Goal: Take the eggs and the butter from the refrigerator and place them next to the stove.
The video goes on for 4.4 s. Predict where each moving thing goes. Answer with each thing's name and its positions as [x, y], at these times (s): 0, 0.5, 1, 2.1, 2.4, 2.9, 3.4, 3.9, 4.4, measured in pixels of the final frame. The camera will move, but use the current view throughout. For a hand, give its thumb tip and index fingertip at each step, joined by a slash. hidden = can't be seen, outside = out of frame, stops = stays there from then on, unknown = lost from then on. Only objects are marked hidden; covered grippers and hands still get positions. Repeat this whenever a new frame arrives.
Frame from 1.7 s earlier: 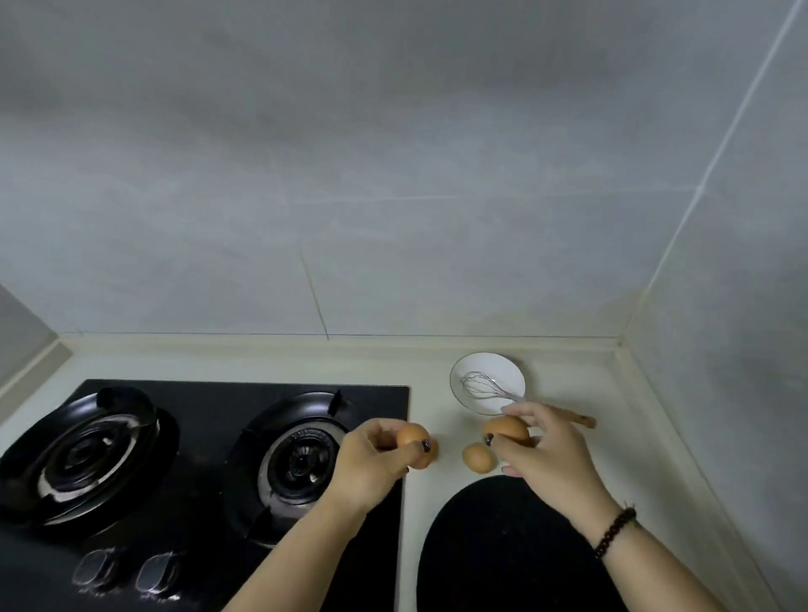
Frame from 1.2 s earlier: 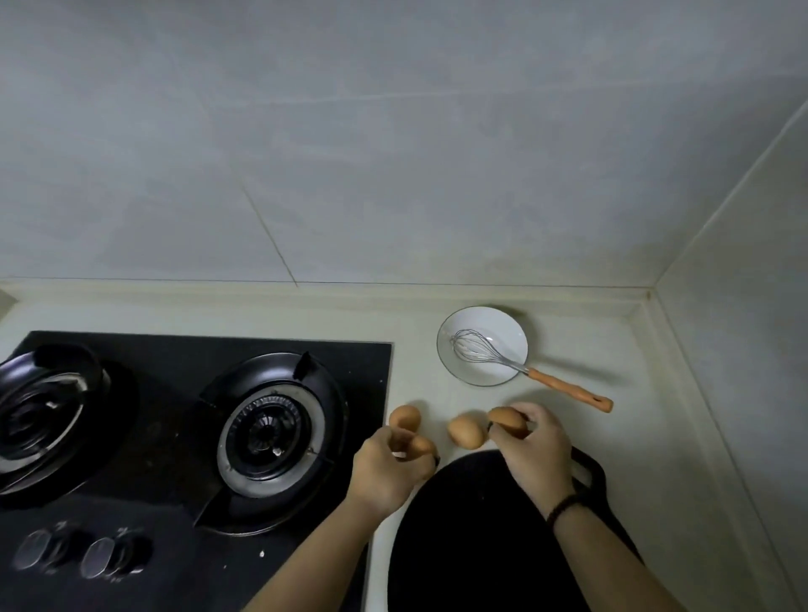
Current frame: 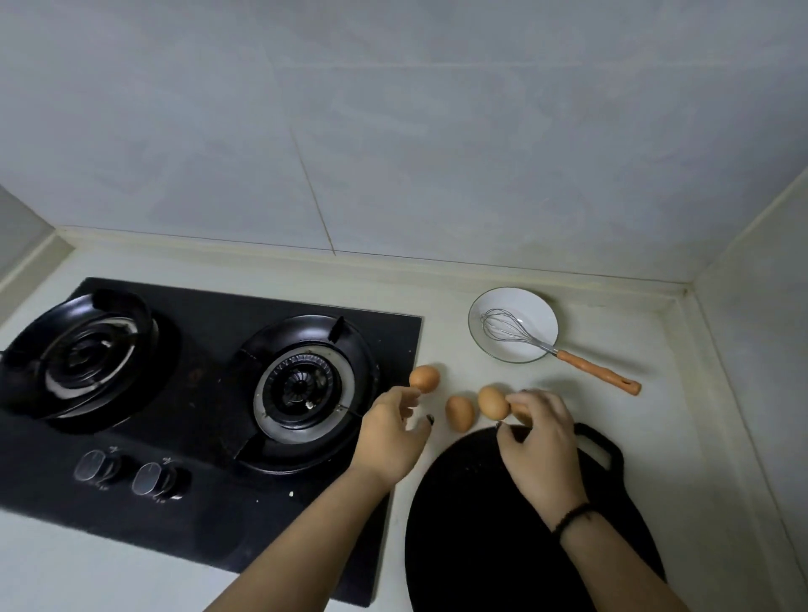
left hand: [428, 417]/[420, 395] [238, 501]/[238, 473] outside unknown
right hand: [506, 432]/[503, 406] [334, 480]/[318, 463] outside unknown

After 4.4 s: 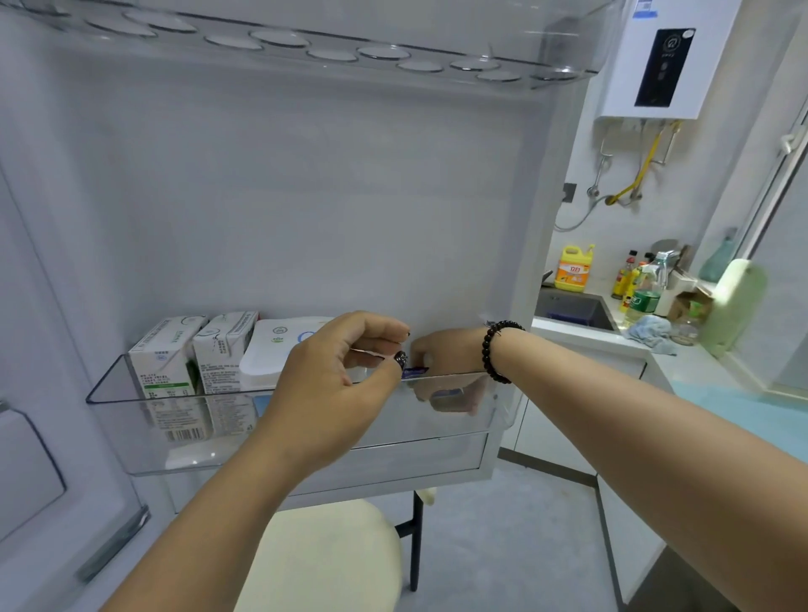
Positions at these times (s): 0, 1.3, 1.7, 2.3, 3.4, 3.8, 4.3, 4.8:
small butter pack with blue label: [415, 374] [546, 353] [580, 426] outside outside outside outside [433, 502]
small butter pack with blue label: [451, 400] [690, 376] [783, 431] outside outside outside outside [591, 513]
white refrigerator door: [322, 227] [322, 227] [322, 227] [334, 314] hidden hidden outside outside
left hand: [397, 360]/[411, 332] [538, 360]/[534, 366] [590, 446]/[578, 417] unknown
right hand: [419, 398]/[430, 388] [664, 394]/[675, 334] [730, 434]/[709, 403] outside/[672, 517] outside/[91, 608] outside outside/[7, 567] [554, 523]/[549, 471]

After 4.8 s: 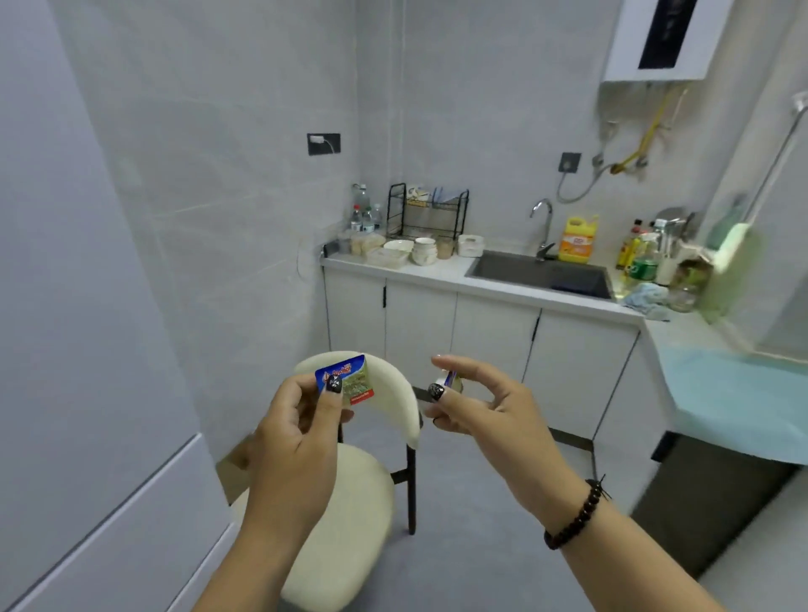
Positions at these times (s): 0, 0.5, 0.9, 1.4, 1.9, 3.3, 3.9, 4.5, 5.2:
small butter pack with blue label: [345, 381] [754, 446] outside outside outside outside stops
small butter pack with blue label: [448, 382] outside outside outside outside hidden hidden hidden hidden
left hand: [331, 383]/[343, 378] [780, 451]/[786, 444] outside outside outside unknown
right hand: [433, 398]/[429, 360] outside outside outside outside unknown

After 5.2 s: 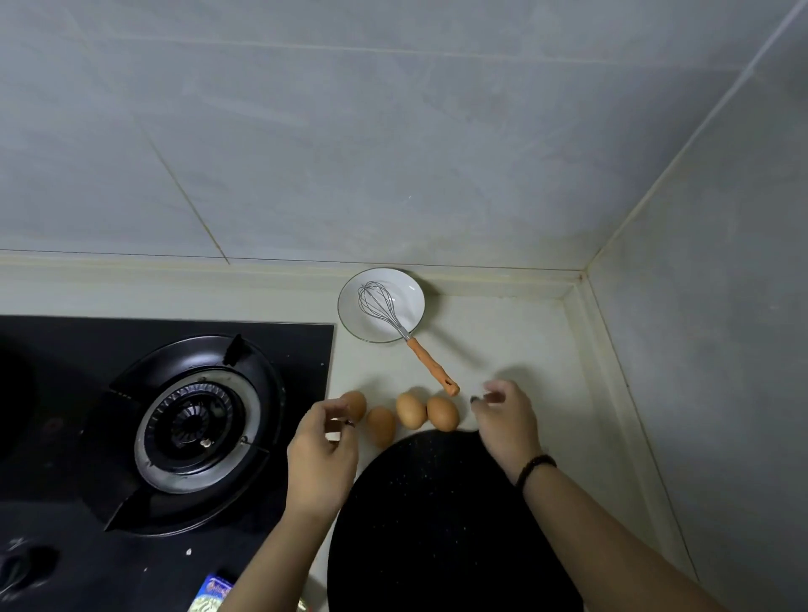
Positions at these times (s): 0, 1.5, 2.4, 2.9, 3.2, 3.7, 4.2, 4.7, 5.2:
brown egg: [442, 413] outside outside [346, 582] [373, 565] [415, 532] [409, 509] [359, 526] [328, 541]
brown egg: [410, 410] [394, 492] [315, 559] [327, 526] [356, 513] [404, 480] [399, 457] [340, 462] [316, 475]
round black griddle pan: [454, 543] [454, 543] [458, 565] [474, 535] [494, 497] [496, 422] [497, 411] stops
left hand: [347, 427]/[353, 406] [369, 477]/[431, 478] [286, 543]/[344, 544] [302, 506]/[356, 513] [337, 487]/[379, 500] [390, 457]/[416, 471] [385, 437]/[402, 445] [325, 447]/[353, 445] [311, 461]/[330, 461]
right hand: [474, 397]/[480, 385] outside/[417, 563] outside/[416, 608] outside/[423, 587] outside/[480, 541] [515, 567]/[542, 483] [508, 496]/[546, 437] [448, 481]/[456, 437] [362, 444]/[369, 413]

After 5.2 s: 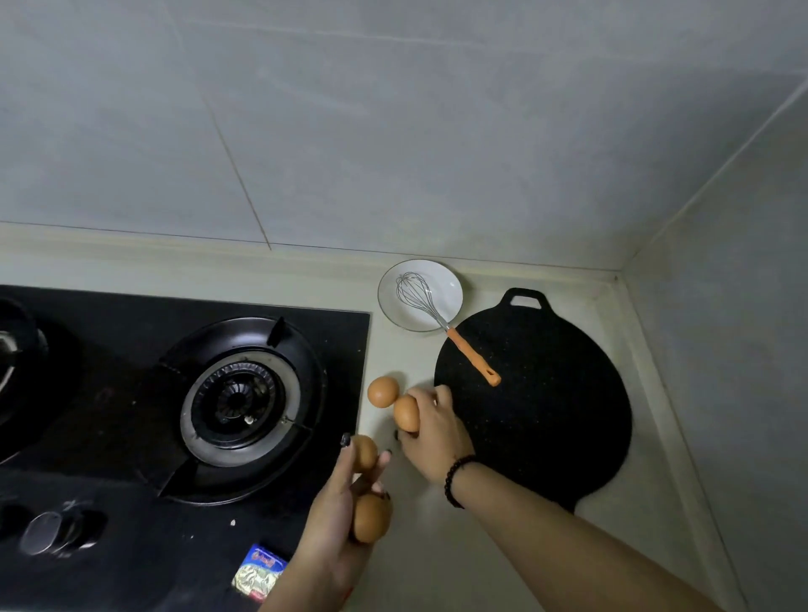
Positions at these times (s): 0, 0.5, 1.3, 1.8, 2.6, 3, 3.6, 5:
brown egg: [408, 413] [421, 385] [417, 394] stops
brown egg: [371, 517] [365, 514] [381, 515] [418, 474] [422, 431] [428, 438] stops
brown egg: [362, 453] [363, 448] [366, 446] [378, 432] [381, 435] [390, 433] stops
small butter pack with blue label: [259, 573] [259, 573] [259, 573] [259, 573] [259, 573] [259, 573] [270, 569] [390, 471]
small butter pack with blue label: [329, 590] [329, 590] [329, 590] [329, 590] [329, 590] [329, 590] [321, 599] [430, 488]
left hand: [356, 440]/[372, 442] [358, 437]/[370, 438] [365, 436]/[384, 441] [393, 450]/[383, 400] [392, 455]/[377, 402] [350, 488]/[344, 439] outside/[265, 547] [388, 502]/[384, 453]
right hand: [400, 428]/[407, 399] [412, 399]/[421, 374] [369, 491]/[374, 500] [406, 474]/[420, 453] [405, 442]/[420, 410] [434, 474]/[445, 445] [314, 611]/[324, 561] [419, 501]/[432, 478]

